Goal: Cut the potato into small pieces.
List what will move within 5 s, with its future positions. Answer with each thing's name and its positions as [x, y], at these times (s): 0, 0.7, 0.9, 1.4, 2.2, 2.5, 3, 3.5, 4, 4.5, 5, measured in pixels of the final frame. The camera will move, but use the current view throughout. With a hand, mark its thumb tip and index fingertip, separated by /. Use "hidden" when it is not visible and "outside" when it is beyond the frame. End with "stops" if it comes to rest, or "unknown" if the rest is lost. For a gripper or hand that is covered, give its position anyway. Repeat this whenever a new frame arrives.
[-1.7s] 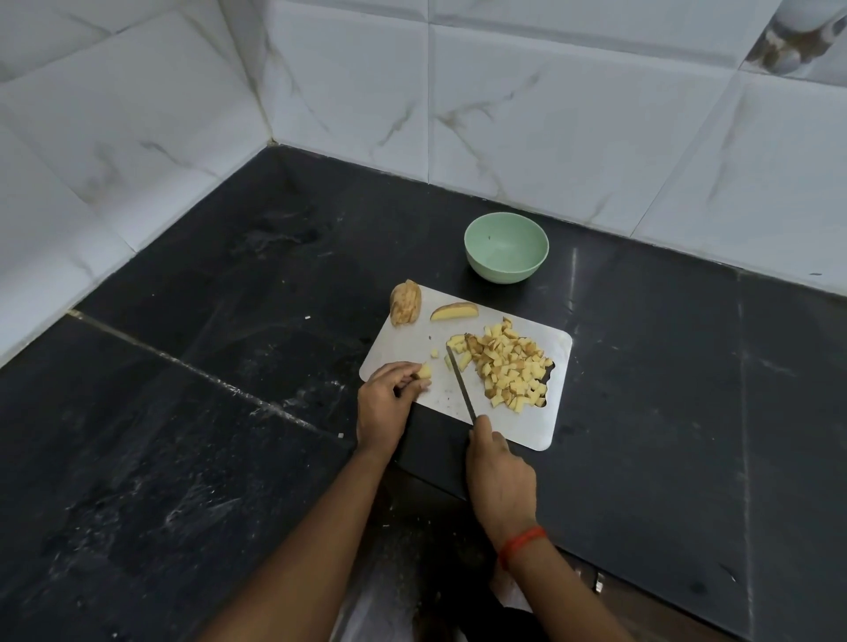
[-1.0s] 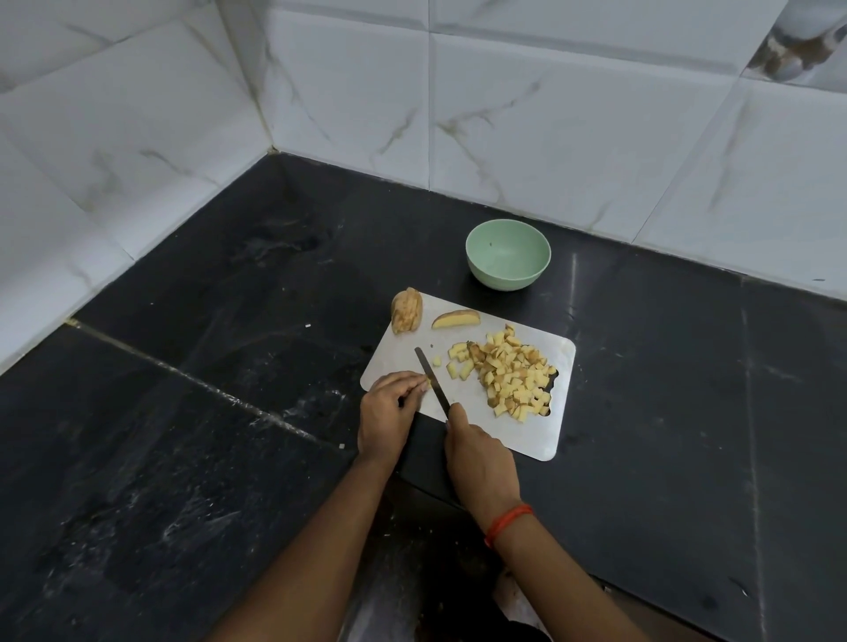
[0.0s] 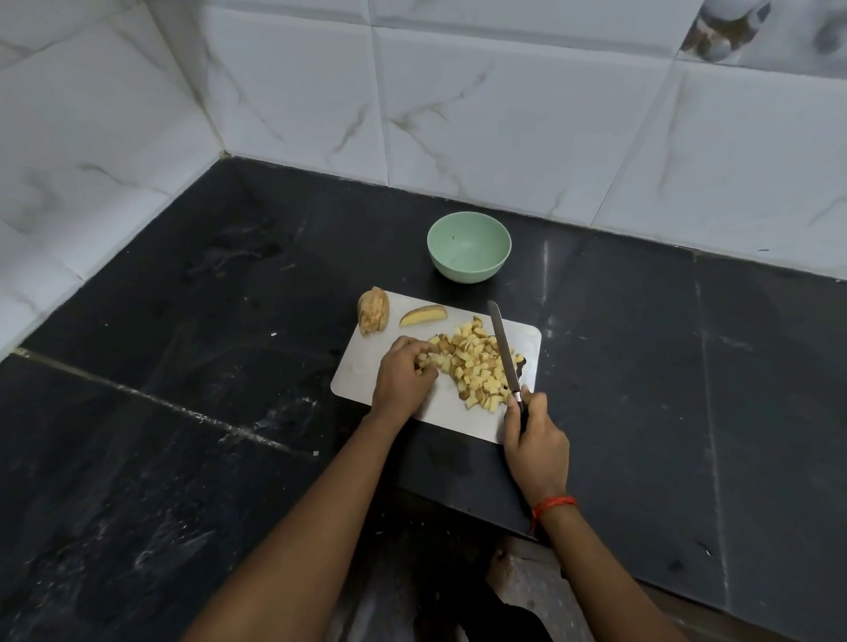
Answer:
black-handled kitchen knife: [510, 367] [512, 366] [513, 367] [511, 364] [513, 366] [513, 366] [514, 366] [420, 368] [412, 373] [407, 370] [404, 360]
thick potato slice: [423, 316] [423, 316] [423, 316] [429, 315] [383, 380] [383, 381] [402, 368] stops
left hand: [431, 366]/[435, 350] [434, 351]/[429, 326] [430, 332]/[431, 307] [424, 313]/[428, 301] [368, 378]/[385, 352] [362, 386]/[386, 368] [406, 393]/[396, 357] [405, 395]/[405, 383] [399, 391]/[403, 385] [398, 386]/[403, 383] [396, 382]/[403, 380]
right hand: [514, 401]/[520, 410] [516, 401]/[522, 411] [515, 401]/[522, 410] [515, 401]/[520, 408] [515, 401]/[522, 412] [517, 400]/[523, 412] [519, 401]/[522, 412] [428, 395]/[434, 397] [425, 404]/[426, 391] [418, 426]/[419, 402] [417, 394]/[411, 370]

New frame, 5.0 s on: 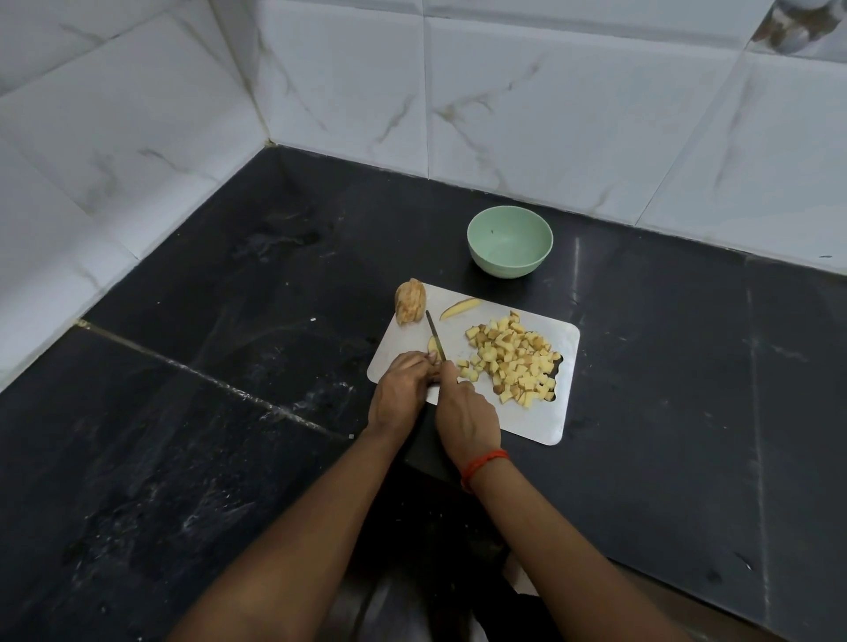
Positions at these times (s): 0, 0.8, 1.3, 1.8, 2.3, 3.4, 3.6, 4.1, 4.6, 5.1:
black-handled kitchen knife: [441, 351] [469, 420] [445, 370] [441, 358] [458, 410] [481, 367] [447, 384] [441, 389] [441, 390] [447, 404]
thick potato slice: [434, 353] [438, 359] [436, 363] [433, 363] [434, 362] [421, 370] stops
left hand: [431, 373]/[438, 371] [430, 376]/[435, 367] [425, 379]/[434, 364] [429, 383]/[435, 371] [426, 378]/[433, 371] [424, 373]/[418, 369] [425, 381]/[418, 373] [424, 379]/[422, 373] [416, 382]/[415, 374] [424, 376]/[421, 371]
right hand: [452, 385]/[447, 362] [475, 463]/[485, 472] [459, 404]/[458, 379] [459, 392]/[454, 366] [482, 458]/[476, 428] [495, 400]/[497, 406] [462, 421]/[467, 422] [452, 424]/[454, 414] [453, 436]/[460, 432] [465, 473]/[465, 443]

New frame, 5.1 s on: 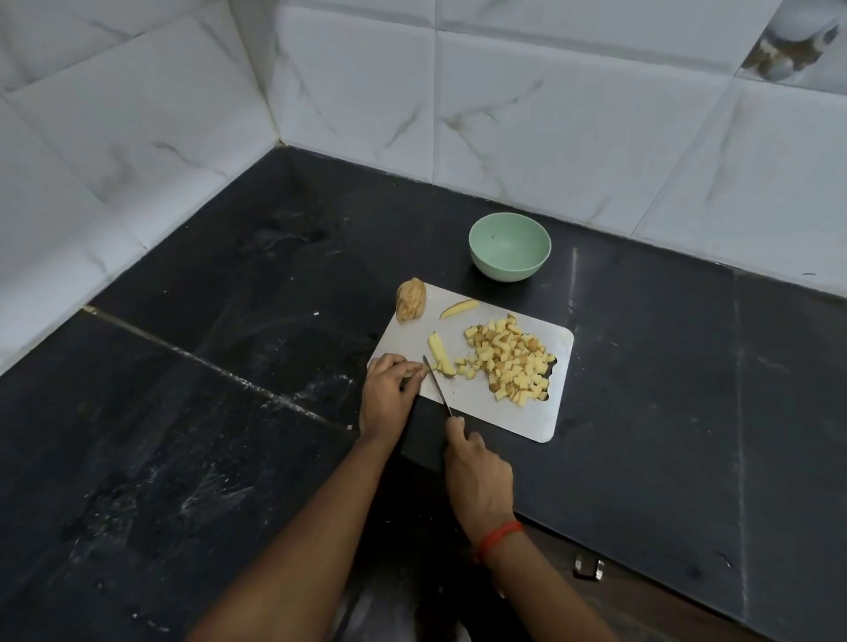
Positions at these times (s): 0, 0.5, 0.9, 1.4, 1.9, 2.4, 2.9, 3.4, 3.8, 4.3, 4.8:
black-handled kitchen knife: [443, 400] [440, 376] [435, 376] [455, 411] [432, 383] [442, 388] [435, 380] [449, 409] [468, 398] [451, 412] [474, 386]
potato strip: [438, 355] [438, 355] [438, 355] [438, 355] [438, 355] [438, 355] [438, 355] [438, 355] [438, 355] [435, 345] [432, 337]
potato strip: [443, 352] [443, 352] [443, 352] [443, 352] [443, 352] [443, 352] [443, 352] [443, 352] [443, 352] [440, 345] [438, 332]
left hand: [422, 372]/[419, 366] [414, 380]/[413, 374] [421, 374]/[420, 369] [421, 374]/[418, 369] [419, 375]/[416, 371] [418, 384]/[415, 369] [420, 380]/[417, 378] [420, 380]/[416, 378] [413, 355]/[425, 337] [434, 347]/[441, 336] [421, 337]/[425, 337]
right hand: [459, 467]/[459, 437] [453, 419]/[454, 407] [450, 416]/[449, 405] [471, 479]/[472, 450] [443, 412]/[444, 403] [454, 429]/[456, 426] [447, 416]/[451, 408] [466, 465]/[468, 442] [477, 437]/[485, 445] [465, 445]/[475, 453] [480, 412]/[486, 398]

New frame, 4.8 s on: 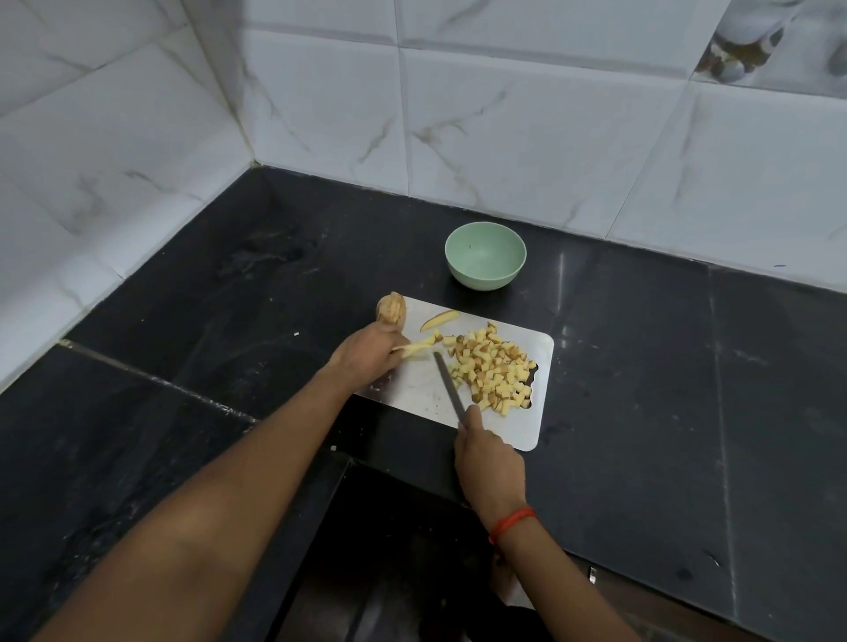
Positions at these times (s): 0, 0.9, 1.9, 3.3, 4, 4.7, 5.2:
black-handled kitchen knife: [455, 398] [443, 397] [438, 407] [442, 412] [429, 398] [436, 412] [431, 408]
potato strip: [412, 351] [413, 387] [407, 388] stops
left hand: [402, 351]/[406, 351] [415, 389]/[411, 383] [413, 386]/[412, 380] [410, 387]/[411, 378] [408, 387]/[407, 378] [416, 389]/[414, 381] [409, 392]/[410, 386]
right hand: [462, 425]/[469, 409] [454, 429]/[462, 438] [451, 441]/[459, 446] [458, 483]/[458, 456] [439, 431]/[445, 431] [448, 458]/[451, 446] [437, 440]/[445, 442]

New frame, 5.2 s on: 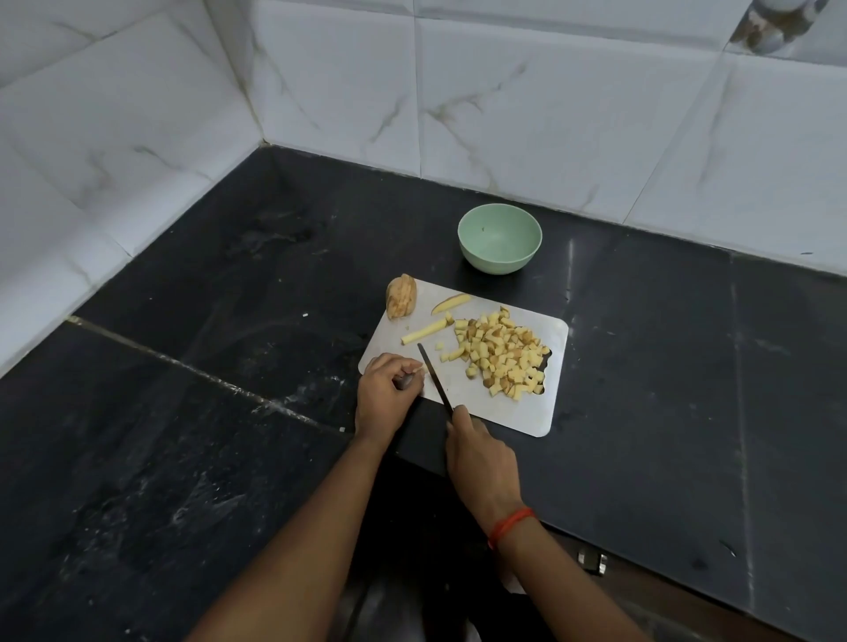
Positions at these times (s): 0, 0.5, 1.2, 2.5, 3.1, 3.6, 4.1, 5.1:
black-handled kitchen knife: [442, 392] [451, 406] [480, 372] [446, 380] [466, 376] [449, 372] [464, 384] [451, 387]
potato strip: [426, 331] [426, 331] [434, 327] [413, 362] [405, 356] [418, 359] stops
left hand: [420, 376]/[420, 370] [422, 370]/[420, 362] [450, 357]/[442, 319] [420, 361]/[416, 359] [410, 362]/[405, 358] [421, 360]/[416, 352] [424, 360]/[420, 351] [421, 368]/[420, 356]
right hand: [448, 424]/[456, 426] [462, 470]/[464, 450] [480, 404]/[486, 418] [455, 410]/[459, 410] [466, 403]/[472, 410] [458, 402]/[466, 407] [471, 420]/[480, 423] [460, 419]/[468, 426]

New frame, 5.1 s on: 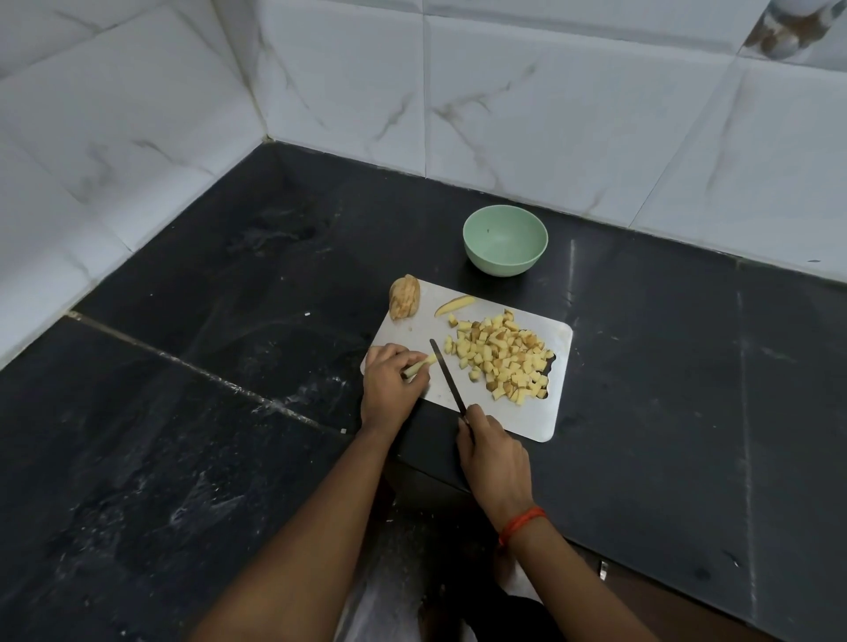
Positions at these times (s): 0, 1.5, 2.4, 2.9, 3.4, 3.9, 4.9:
black-handled kitchen knife: [454, 390] [460, 395] [453, 396] [454, 394] [457, 393] [451, 396] [519, 356]
left hand: [424, 370]/[423, 358] [426, 368]/[425, 356] [430, 369]/[426, 359] [425, 374]/[423, 367] [428, 371]/[422, 360] [426, 368]/[424, 367] [434, 344]/[442, 328]
right hand: [463, 423]/[471, 430] [468, 432]/[473, 430] [464, 432]/[468, 428] [461, 432]/[473, 437] [464, 441]/[466, 433] [460, 430]/[471, 435] [517, 384]/[521, 393]

